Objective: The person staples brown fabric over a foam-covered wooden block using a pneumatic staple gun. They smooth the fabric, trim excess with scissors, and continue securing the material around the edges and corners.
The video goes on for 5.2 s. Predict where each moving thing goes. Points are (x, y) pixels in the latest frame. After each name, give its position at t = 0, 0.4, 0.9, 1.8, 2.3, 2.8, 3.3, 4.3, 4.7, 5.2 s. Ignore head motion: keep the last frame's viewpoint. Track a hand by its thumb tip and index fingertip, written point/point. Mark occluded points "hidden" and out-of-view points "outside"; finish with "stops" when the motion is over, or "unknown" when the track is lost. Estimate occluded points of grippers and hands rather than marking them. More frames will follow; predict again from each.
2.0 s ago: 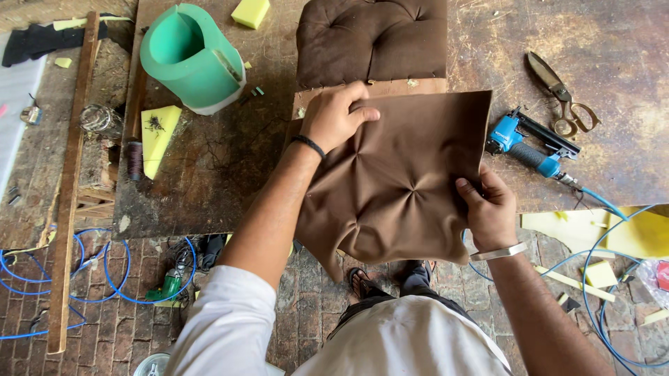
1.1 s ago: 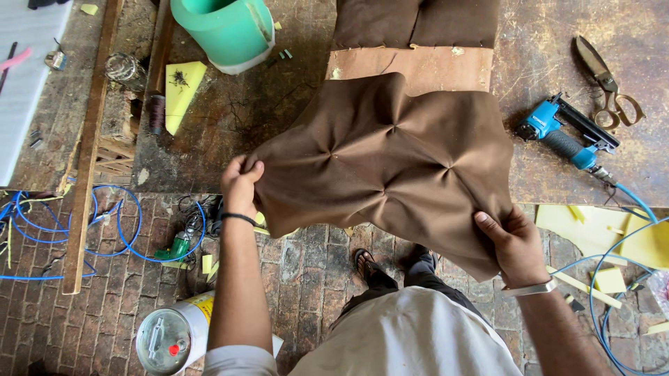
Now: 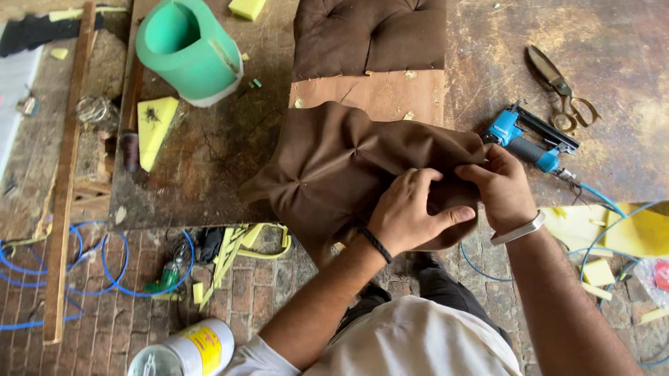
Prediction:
brown fabric with tan backing: (361, 172) (332, 168) (322, 171) (316, 174) (331, 170) (318, 170) (322, 164) (320, 169) (316, 169) (319, 174)
dark thread: hidden hidden hidden (412, 192) (398, 189) (391, 183) (406, 187) (383, 179) (395, 177) (383, 178)
left hand: (469, 216)/(439, 176) (372, 178)/(367, 169) (353, 169)/(355, 163) (392, 121)/(395, 110) (426, 218)/(387, 217) (366, 250)/(371, 228) (396, 187)/(398, 157) (380, 183)/(369, 170) (375, 181)/(371, 169) (372, 179)/(376, 172)
right hand: (460, 169)/(464, 158) (411, 160)/(399, 150) (381, 194)/(367, 177) (434, 202)/(427, 203) (419, 198)/(415, 202) (414, 190)/(409, 196) (424, 192)/(418, 195) (389, 190)/(376, 158) (374, 81)/(381, 84) (393, 182)/(387, 172)

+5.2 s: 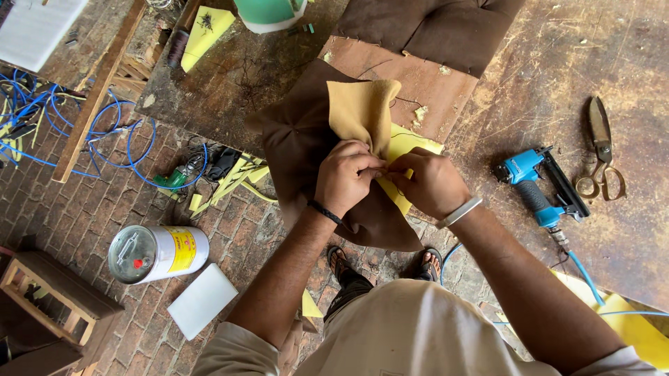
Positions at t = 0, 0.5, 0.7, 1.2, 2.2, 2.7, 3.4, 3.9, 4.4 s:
brown fabric with tan backing: (326, 141) (326, 141) (325, 141) (327, 142) (339, 150) (337, 144) stops
blue pneumatic staple gun: (538, 185) (538, 185) (533, 173) (533, 170) (443, 166) (468, 173) (437, 165) (459, 174) (442, 176)
dark thread: (385, 170) (413, 190) (401, 178) (401, 174) (406, 175) (408, 176) hidden hidden hidden
left hand: (374, 167)/(379, 161) (381, 170)/(384, 170) (383, 171)/(383, 163) (382, 169)/(380, 159) (396, 160)/(398, 158) (392, 166)/(393, 165) (393, 170)/(394, 168) (393, 160)/(390, 160) (388, 161)/(390, 162)
right hand: (391, 178)/(391, 167) (451, 214)/(447, 217) (514, 191)/(546, 172) (515, 180)/(529, 175) (466, 189)/(478, 178) (471, 196)/(458, 182) (466, 190)/(480, 184) (473, 199)/(481, 193) (463, 204)/(481, 196)

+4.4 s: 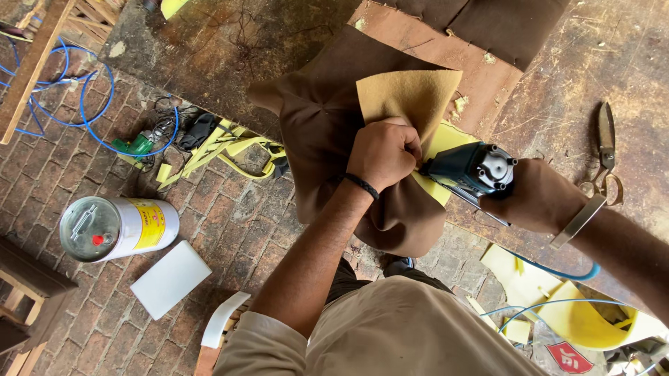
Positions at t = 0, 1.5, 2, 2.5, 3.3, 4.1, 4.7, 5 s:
brown fabric with tan backing: (353, 131) (388, 141) (378, 143) (364, 131) (364, 134) (353, 127) (346, 150) (359, 125)
blue pneumatic staple gun: (476, 175) (515, 233) (500, 238) (474, 210) (475, 203) (496, 66) (418, 113) (492, 83)
dark thread: hidden (471, 186) hidden hidden hidden (435, 166) hidden hidden
left hand: (412, 153)/(415, 154) (490, 186)/(493, 174) (476, 196)/(479, 199) (460, 159)/(440, 160) (458, 153)/(452, 151) (408, 158)/(407, 157) (310, 105)/(310, 91) (417, 167)/(414, 146)
right hand: (482, 203)/(499, 196) (471, 238)/(477, 220) (459, 242)/(465, 231) (455, 225)/(464, 205) (455, 221)/(463, 214) (480, 97)/(489, 31) (415, 130)/(408, 97) (473, 101)/(481, 51)

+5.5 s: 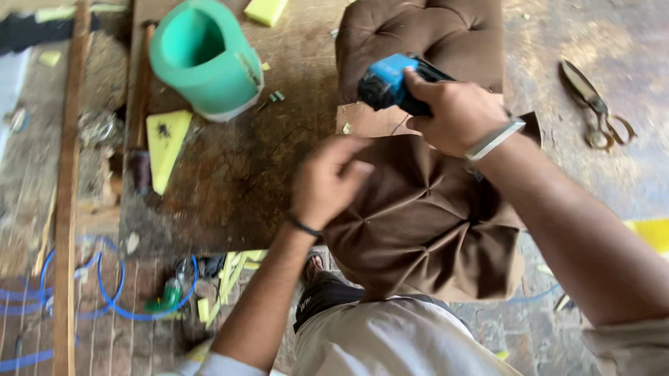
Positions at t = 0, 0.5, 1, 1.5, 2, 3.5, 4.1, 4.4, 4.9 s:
brown fabric with tan backing: (418, 214) (412, 226) (455, 246) (451, 242) (446, 245) (438, 250) (426, 247) (410, 219) (410, 219)
blue pneumatic staple gun: (408, 89) (419, 128) (419, 128) (419, 128) (419, 128) (419, 128) (419, 128) (407, 103) (403, 55)
dark thread: hidden hidden hidden (369, 246) hidden (376, 234) (373, 233) (373, 220) (354, 193)
left hand: (362, 170)/(359, 148) (322, 211)/(332, 211) (370, 227)/(381, 219) (349, 252)/(342, 247) (372, 242)/(388, 223) (361, 226)/(360, 226) (356, 228)/(355, 230) (356, 215)/(358, 218) (336, 190)/(336, 189)
right hand: (411, 126)/(408, 72) (318, 293)/(370, 244) (443, 263)/(435, 254) (438, 260)/(427, 250) (438, 261)/(425, 250) (367, 272)/(369, 251) (432, 171)/(451, 146) (428, 124)/(445, 106) (416, 118)/(420, 90)

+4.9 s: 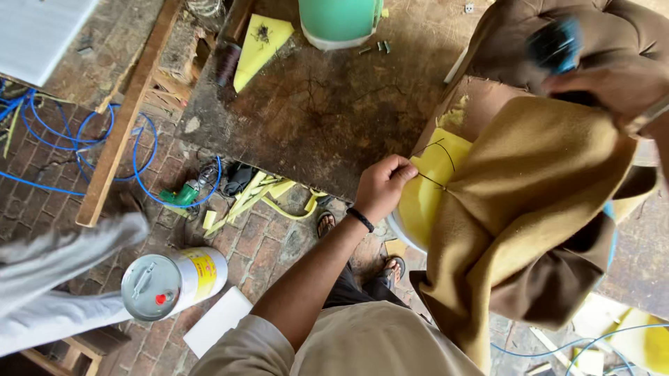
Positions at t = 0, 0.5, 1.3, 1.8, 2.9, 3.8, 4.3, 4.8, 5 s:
blue pneumatic staple gun: (565, 63) (524, 179) (495, 188) (512, 179) (495, 194) (552, 86) (560, 100) stops
left hand: (415, 169)/(414, 168) (420, 164)/(415, 165) (420, 166)/(416, 167) (422, 166)/(420, 168) (426, 171)/(423, 172) (421, 179)/(416, 179) (513, 194)/(509, 195) (454, 177)/(450, 176) (446, 177)/(446, 172)
right hand: (538, 134)/(554, 107) (542, 211)/(555, 200) (529, 217)/(547, 213) (530, 214)/(555, 202) (520, 229)/(539, 227) (538, 127)/(564, 73) outside (659, 212)/outside (650, 226)/(661, 223)

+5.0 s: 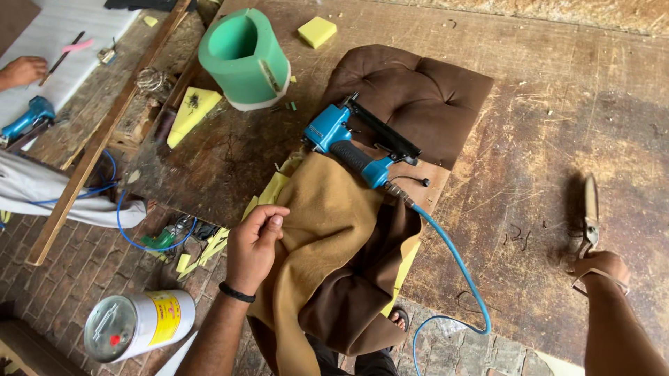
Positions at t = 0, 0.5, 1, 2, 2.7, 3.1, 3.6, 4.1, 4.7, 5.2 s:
brown fabric with tan backing: (329, 256) (329, 256) (329, 256) (332, 252) (319, 248) (327, 251) (327, 251) (327, 251) (282, 257) (300, 278)
large brass-handled scissors: (590, 230) (502, 298) (297, 298) (443, 357) (417, 365) (408, 354) (401, 350) (520, 255) (500, 270) (500, 270)
dark thread: hidden hidden hidden (383, 280) (379, 269) (376, 262) (374, 267) (379, 276) hidden hidden
left hand: (279, 217)/(284, 213) (258, 189)/(261, 183) (264, 208)/(258, 204) (339, 257)/(347, 255) (371, 263)/(369, 263) (361, 254)/(359, 251) (347, 250)/(348, 249) (304, 291)/(292, 255) (199, 235)/(188, 216) (292, 308)/(303, 302)
right hand: (564, 264)/(578, 260) (474, 337)/(473, 340) (311, 332)/(306, 363) outside outside outside outside (504, 271)/(518, 290) (348, 320)/(370, 268) outside

